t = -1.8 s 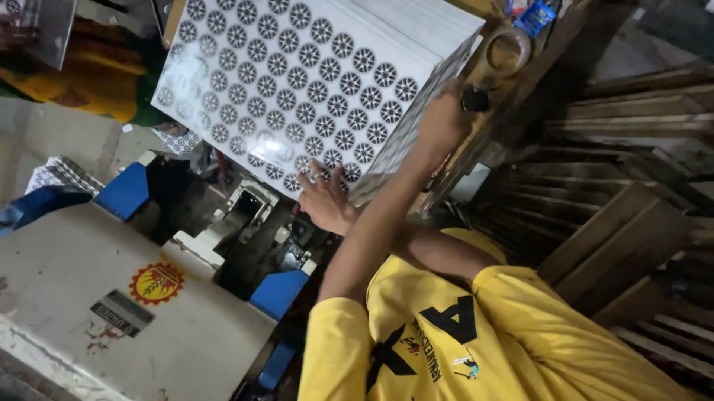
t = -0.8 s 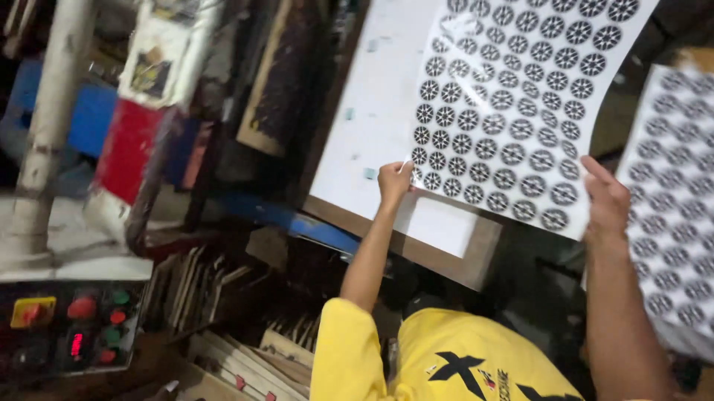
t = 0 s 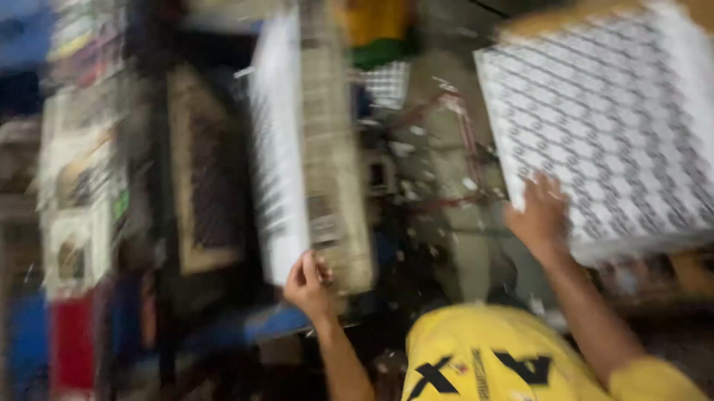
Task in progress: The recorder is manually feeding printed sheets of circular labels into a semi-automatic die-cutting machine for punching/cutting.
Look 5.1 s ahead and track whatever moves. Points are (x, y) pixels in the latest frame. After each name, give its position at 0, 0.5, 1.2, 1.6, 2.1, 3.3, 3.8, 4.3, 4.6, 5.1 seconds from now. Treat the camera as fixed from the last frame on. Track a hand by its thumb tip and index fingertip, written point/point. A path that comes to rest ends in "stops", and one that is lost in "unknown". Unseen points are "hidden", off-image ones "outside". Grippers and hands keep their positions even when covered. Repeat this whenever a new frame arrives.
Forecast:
printed sheet of round labels: (597, 134) (597, 134) (526, 136) (399, 128) (345, 154) hidden hidden (410, 68) hidden hidden
printed sheet of round labels: hidden hidden (606, 156) (606, 156) (606, 156) (497, 139) (485, 144) (390, 128) (366, 151) hidden
left hand: (319, 248)/(320, 243) (491, 229)/(485, 219) (472, 186)/(470, 174) (339, 211)/(345, 211) (310, 225)/(309, 234) (515, 199)/(517, 199) (438, 218)/(442, 215) (322, 207)/(322, 211) (311, 236)/(310, 240) (453, 245)/(456, 240)
right hand: (506, 200)/(520, 178) (502, 218)/(517, 188) (613, 194)/(622, 172) (482, 151)/(476, 137) (422, 175)/(419, 167) (582, 209)/(590, 188) (569, 183)/(553, 162) (419, 173)/(421, 151) (442, 186)/(436, 175) (505, 223)/(520, 193)

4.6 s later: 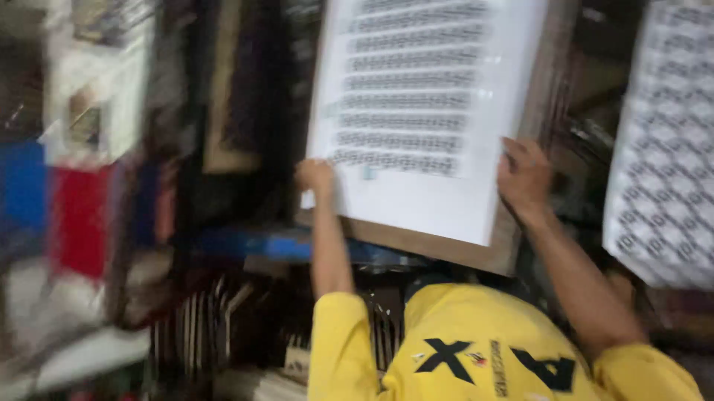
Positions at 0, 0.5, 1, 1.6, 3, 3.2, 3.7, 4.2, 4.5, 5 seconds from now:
printed sheet of round labels: (669, 139) (669, 139) (680, 129) (616, 128) hidden hidden hidden hidden (340, 46) hidden
printed sheet of round labels: hidden hidden hidden outside outside outside outside (563, 101) (447, 52) (392, 73)
left hand: (330, 165)/(328, 169) (512, 225)/(515, 218) (543, 197)/(543, 204) (537, 188)/(542, 184) (475, 204)/(476, 202) (521, 203)/(519, 201) (608, 188)/(608, 185) (459, 175)/(461, 174) (364, 134)/(365, 138) (325, 155)/(318, 156)
right hand: (510, 150)/(509, 136) (560, 211)/(592, 182) (571, 204)/(573, 208) (667, 216)/(670, 185) (554, 206)/(586, 176) (552, 205)/(563, 187) (689, 223)/(704, 205) (618, 179)/(598, 151) (521, 119)/(522, 98) (499, 141)/(501, 124)

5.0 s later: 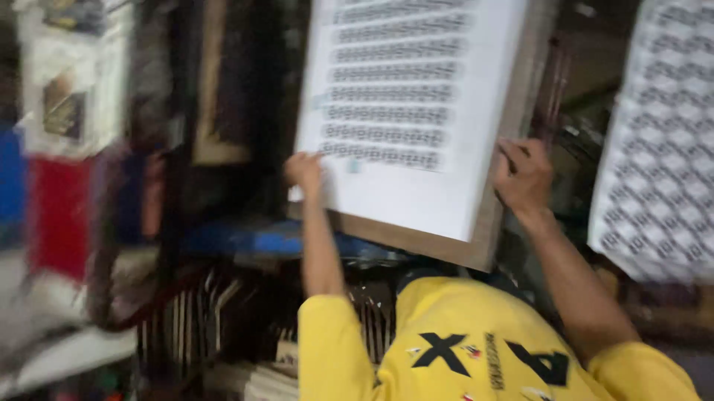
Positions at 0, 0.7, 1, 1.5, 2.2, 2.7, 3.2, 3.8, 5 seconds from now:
printed sheet of round labels: (393, 78) hidden hidden hidden outside hidden hidden hidden hidden
printed sheet of round labels: (664, 139) (664, 139) (661, 143) (647, 154) (402, 82) (341, 47) hidden hidden hidden
printed sheet of round labels: hidden hidden hidden (663, 168) (663, 168) (663, 168) (663, 168) (622, 118) (379, 53)
left hand: (322, 161)/(315, 162) (534, 227)/(532, 225) (547, 201)/(544, 211) (576, 200)/(572, 179) (328, 134)/(329, 137) (366, 180)/(366, 174) (544, 215)/(546, 210) (597, 194)/(596, 178) (314, 151)/(304, 152)
right hand: (505, 154)/(508, 137) (555, 214)/(558, 205) (582, 215)/(584, 217) (695, 226)/(701, 200) (468, 130)/(470, 113) (574, 182)/(590, 167) (564, 203)/(585, 176) outside (528, 141)/(527, 126)

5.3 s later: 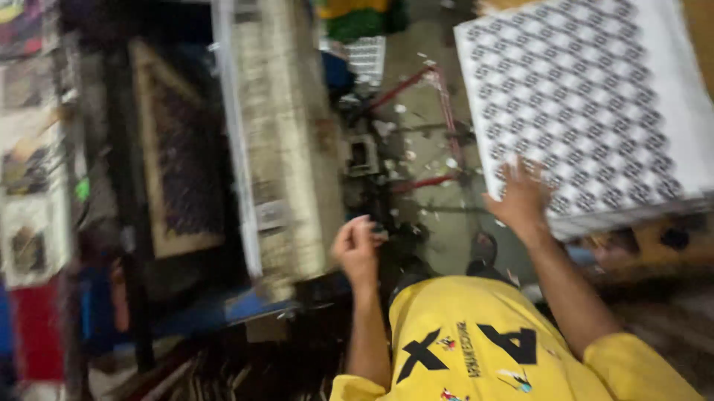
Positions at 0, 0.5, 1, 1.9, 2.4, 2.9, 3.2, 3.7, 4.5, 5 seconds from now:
printed sheet of round labels: (575, 111) (534, 113) (534, 104) (310, 132) (245, 149) hidden hidden hidden hidden hidden
printed sheet of round labels: hidden hidden (592, 115) (592, 115) (592, 115) (592, 115) (513, 126) (476, 139) (355, 134) hidden
left hand: (358, 222)/(360, 217) (482, 195)/(487, 196) (477, 171)/(479, 156) (280, 205)/(277, 210) (343, 224)/(349, 222) (476, 209)/(480, 210) (492, 192)/(495, 192) (416, 203)/(421, 197) (287, 214)/(285, 219) (331, 227)/(336, 224)
right hand: (489, 193)/(507, 162) (499, 190)/(511, 158) (616, 179)/(623, 161) (383, 164)/(383, 146) (488, 181)/(506, 147) (488, 196)/(497, 163) (553, 185)/(570, 155) (545, 170)/(531, 147) (387, 168)/(385, 150) (486, 197)/(499, 164)

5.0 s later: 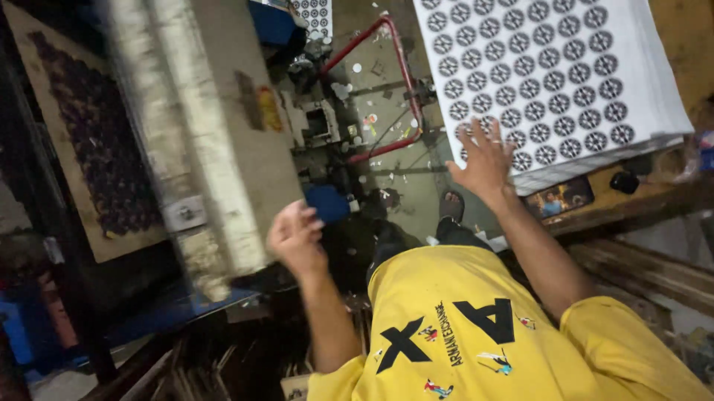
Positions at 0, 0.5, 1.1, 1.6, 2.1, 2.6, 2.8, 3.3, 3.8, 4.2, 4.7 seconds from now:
printed sheet of round labels: (530, 78) (522, 77) (467, 60) (298, 72) (258, 99) hidden hidden hidden (173, 137) (173, 137) hidden
printed sheet of round labels: hidden hidden (530, 73) (530, 73) (530, 73) (530, 73) (526, 56) (511, 53) (358, 137) (228, 90) (97, 95)
left hand: (288, 209)/(294, 205) (452, 164)/(457, 165) (408, 145)/(402, 123) (256, 171)/(260, 175) (233, 201)/(231, 209) (419, 185)/(420, 180) (452, 169)/(452, 164) (479, 104)/(465, 96) (331, 150)/(334, 145) (261, 154)/(265, 156) (226, 198)/(223, 194)
right hand: (451, 159)/(463, 123) (468, 153)/(467, 143) (549, 114)/(545, 92) (365, 107)/(359, 89) (364, 138)/(357, 122) (454, 156)/(466, 117) (454, 153)/(457, 120) (590, 121)/(590, 95) unknown

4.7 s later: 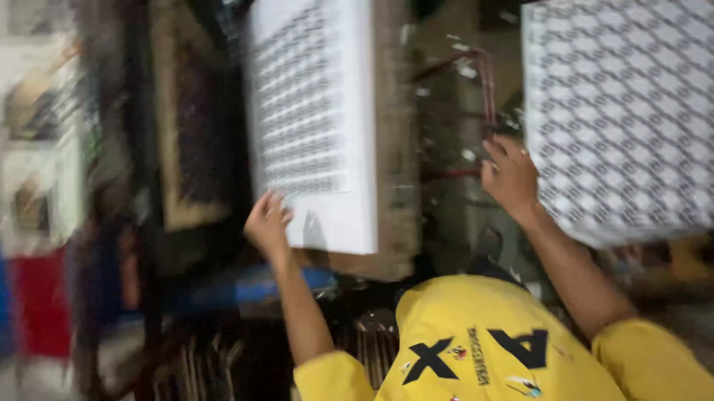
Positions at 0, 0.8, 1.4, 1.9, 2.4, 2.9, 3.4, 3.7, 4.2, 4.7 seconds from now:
printed sheet of round labels: (625, 117) (652, 125) (570, 144) (366, 101) (319, 104) (319, 104) (319, 104) (319, 104) (319, 104) hidden
printed sheet of round labels: hidden (613, 125) (613, 125) (613, 125) (613, 125) (613, 125) (531, 125) (550, 141) (556, 99) (371, 102)
left hand: (290, 199)/(287, 195) (514, 191)/(521, 199) (496, 199)/(493, 194) (318, 167)/(317, 172) (287, 200)/(280, 201) (492, 226)/(491, 220) (502, 205)/(501, 201) (511, 212)/(510, 211) (490, 164)/(492, 172) (300, 169)/(295, 175)
right hand: (495, 160)/(492, 144) (535, 194)/(559, 160) (613, 185)/(596, 162) (436, 138)/(438, 113) (471, 158)/(473, 137) (513, 200)/(529, 172) (512, 192)/(517, 186) (521, 193)/(525, 188) (636, 142)/(639, 115) (408, 132)/(411, 113)

